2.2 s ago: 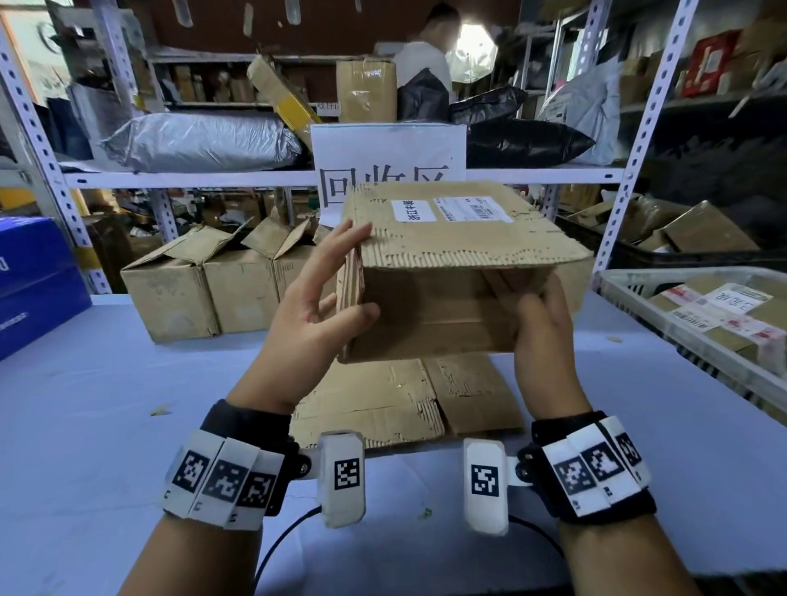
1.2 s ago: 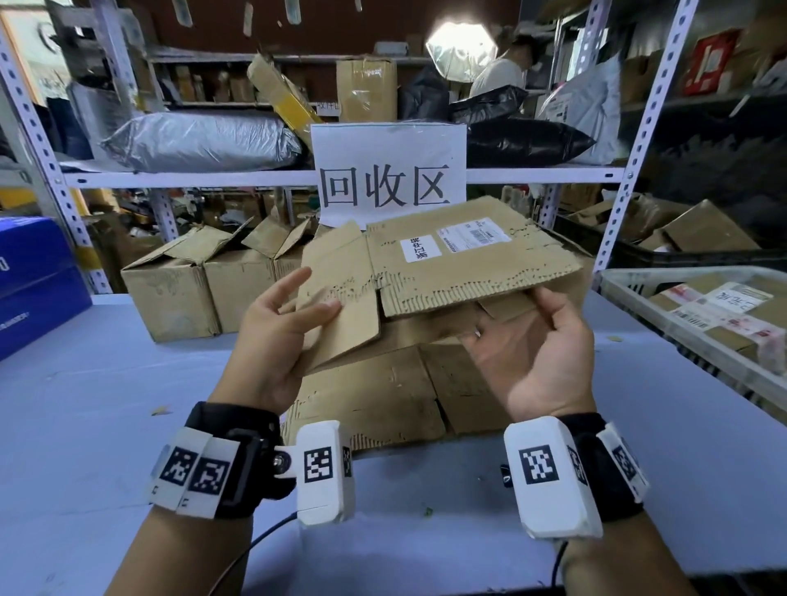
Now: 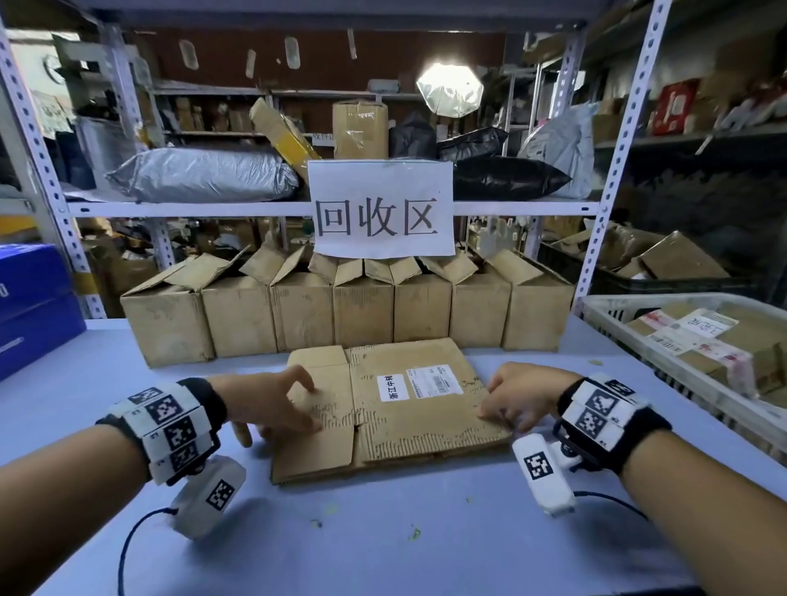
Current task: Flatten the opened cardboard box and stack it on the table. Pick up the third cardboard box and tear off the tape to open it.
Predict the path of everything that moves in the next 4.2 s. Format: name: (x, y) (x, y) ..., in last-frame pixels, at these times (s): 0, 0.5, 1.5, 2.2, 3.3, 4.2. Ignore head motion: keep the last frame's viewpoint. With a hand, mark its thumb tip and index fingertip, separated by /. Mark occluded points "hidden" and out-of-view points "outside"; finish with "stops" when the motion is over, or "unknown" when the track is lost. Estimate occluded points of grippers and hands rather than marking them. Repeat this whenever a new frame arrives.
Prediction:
cardboard box with one white label: (170, 316) (170, 316) (175, 320) (144, 286) (410, 270) (416, 266)
left hand: (322, 427)/(313, 392) (314, 428)/(319, 385) (206, 283)/(214, 280) (114, 252)/(114, 266) (367, 284)/(300, 233) (365, 284)/(346, 259)
right hand: (478, 415)/(490, 414) (477, 417)/(460, 382) (248, 274)/(249, 263) (168, 281)/(196, 284) (482, 258)/(469, 271) (473, 249)/(491, 213)

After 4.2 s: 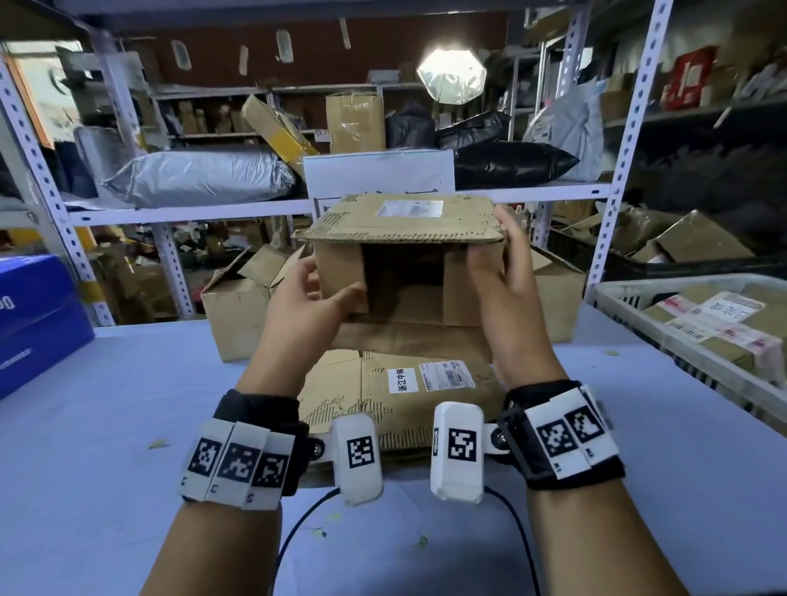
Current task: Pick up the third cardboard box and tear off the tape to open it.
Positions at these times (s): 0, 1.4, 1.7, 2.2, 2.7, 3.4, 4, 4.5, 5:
cardboard box with one white label: (403, 264) (398, 289) (398, 284) (398, 251) (413, 268) (389, 276) (389, 292) stops
strip of clear packing tape: hidden hidden hidden hidden (426, 222) (469, 254) (450, 273) (463, 274) (468, 278)
left hand: (361, 283)/(341, 258) (327, 305)/(330, 242) (337, 280)/(315, 234) (284, 262)/(311, 270) (316, 259)/(291, 257) (323, 273)/(309, 262) (354, 286)/(340, 273) (364, 284)/(347, 273) (369, 285)/(351, 272)
right hand: (471, 242)/(490, 202) (496, 259)/(484, 227) (493, 259)/(483, 230) (496, 302)/(490, 246) (559, 252)/(497, 245) (496, 298)/(498, 288) (410, 281)/(451, 288) (447, 265)/(464, 275) (434, 267)/(467, 281)

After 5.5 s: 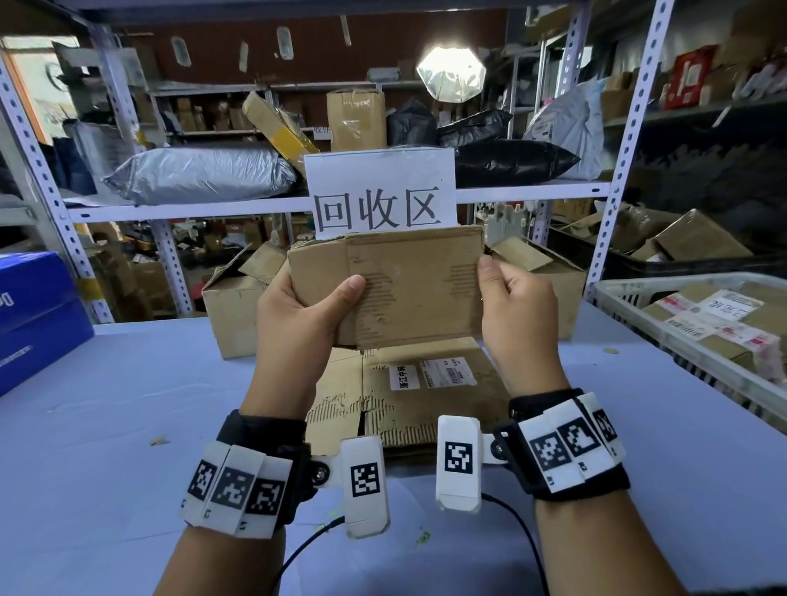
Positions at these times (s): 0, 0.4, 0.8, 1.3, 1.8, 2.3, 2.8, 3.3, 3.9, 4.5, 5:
cardboard box with one white label: (393, 286) (388, 287) (385, 285) (388, 298) (393, 305) (394, 304) (397, 308) (394, 305) (400, 307) stops
strip of clear packing tape: (482, 273) (483, 277) (477, 283) (459, 279) (433, 289) (426, 287) (420, 305) (418, 305) (427, 292) (433, 299) (448, 297)
left hand: (358, 279)/(339, 263) (344, 279)/(324, 267) (322, 280)/(305, 271) (334, 295)/(289, 270) (423, 369)/(373, 232) (410, 366)/(370, 230) (408, 369)/(371, 235) (404, 365)/(370, 233) (415, 369)/(383, 238) stops
right hand: (485, 256)/(490, 309) (499, 251)/(465, 263) (507, 247)/(471, 265) (470, 249)/(451, 255) (443, 267)/(438, 274) (425, 287)/(436, 278) (421, 304)/(417, 295) (418, 319)/(410, 299) (427, 283)/(461, 265) (416, 294)/(434, 297) (450, 278)/(457, 283)

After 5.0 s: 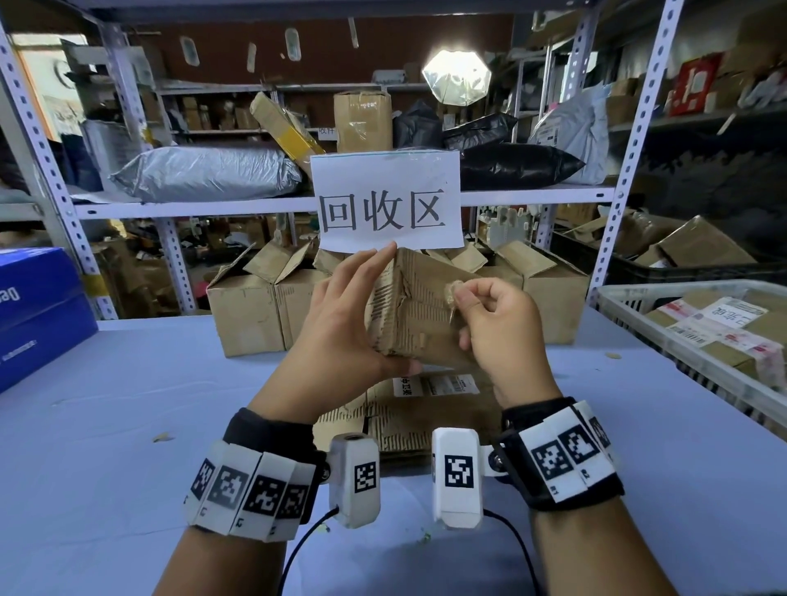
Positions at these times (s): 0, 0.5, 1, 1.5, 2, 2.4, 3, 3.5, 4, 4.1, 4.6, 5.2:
strip of clear packing tape: (453, 299) (456, 301) (455, 305) (463, 306) (448, 300) (453, 306) (445, 303) (440, 302) (446, 299) (450, 300) (460, 305) (469, 311)
left hand: (418, 372)/(393, 244) (423, 372)/(398, 245) (423, 379)/(405, 250) (420, 377)/(400, 251) (413, 374)/(387, 252) (416, 382)/(400, 257) (405, 371)/(384, 245) (396, 372)/(380, 245) (395, 376)/(384, 250) (397, 379)/(386, 252) (406, 381)/(394, 255) (401, 375)/(380, 251)
right hand: (455, 281)/(462, 286) (471, 283)/(454, 299) (451, 293)/(455, 306) (458, 290)/(485, 288) (441, 320)/(446, 297) (459, 305)/(452, 303) (448, 318)/(449, 300) (430, 325)/(439, 300) (452, 293)/(449, 307) (460, 293)/(451, 306) (441, 295)/(458, 312) (471, 305)/(472, 303)

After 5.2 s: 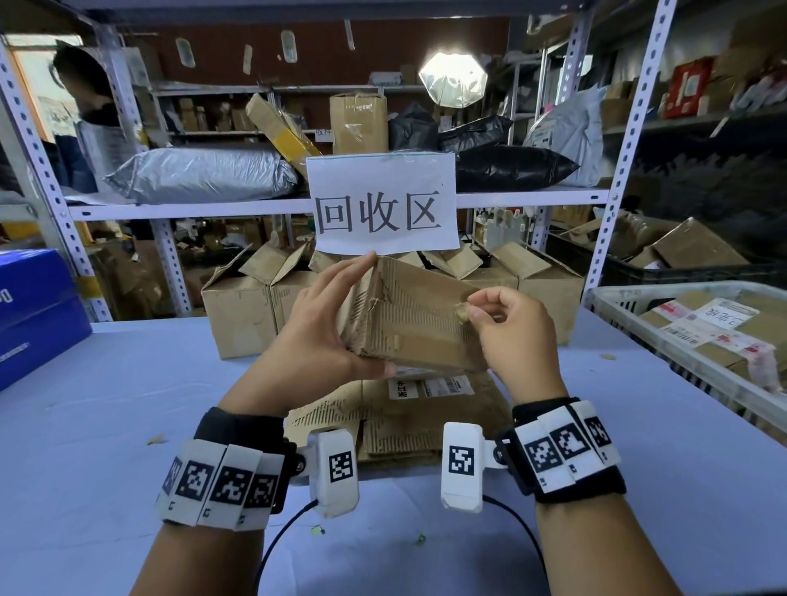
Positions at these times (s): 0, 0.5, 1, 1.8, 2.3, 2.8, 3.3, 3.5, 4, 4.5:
strip of clear packing tape: (464, 312) (463, 309) (473, 317) (479, 314) (506, 296) (501, 283) (497, 286) (495, 302) (501, 308) hidden
left hand: (395, 377)/(375, 253) (394, 369)/(371, 247) (392, 373)/(374, 252) (390, 374)/(372, 251) (370, 353)/(338, 241) (365, 341)/(345, 234) (418, 359)/(406, 248) (412, 365)/(401, 249) (407, 364)/(395, 252) (403, 373)/(397, 257)
right hand: (466, 306)/(467, 305) (473, 305)/(460, 304) (474, 311)/(470, 315) (478, 311)/(478, 326) (537, 278)/(505, 308) (491, 276)/(469, 290) (505, 271)/(472, 276) (516, 278)/(481, 276) (537, 288)/(513, 279) (539, 293)/(537, 290)

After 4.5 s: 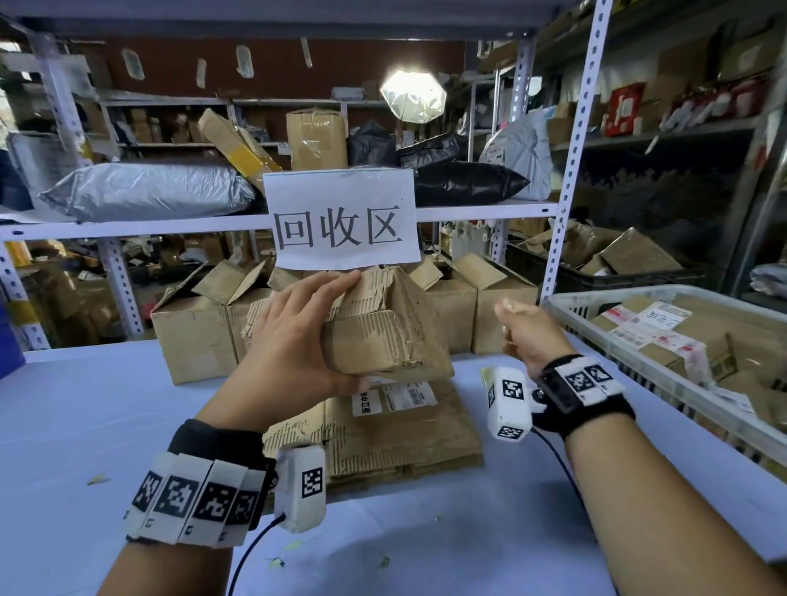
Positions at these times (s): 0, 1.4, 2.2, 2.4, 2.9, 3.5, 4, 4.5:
cardboard box with one white label: (363, 326) (347, 311) (330, 276) (324, 278) (320, 290) (312, 287) (318, 281) (354, 286)
left hand: (364, 390)/(355, 274) (358, 373)/(333, 264) (248, 290)/(273, 254) (264, 314)/(266, 259) (270, 281)/(240, 255) (270, 292)/(233, 261) (276, 320)/(237, 261) (287, 320)/(273, 241)
right hand: (496, 303)/(495, 301) (369, 363)/(371, 241) (372, 328)/(428, 199) (385, 309)/(417, 206) (383, 343)/(421, 239) (362, 340)/(402, 220) (356, 335)/(411, 224) (423, 305)/(423, 269)

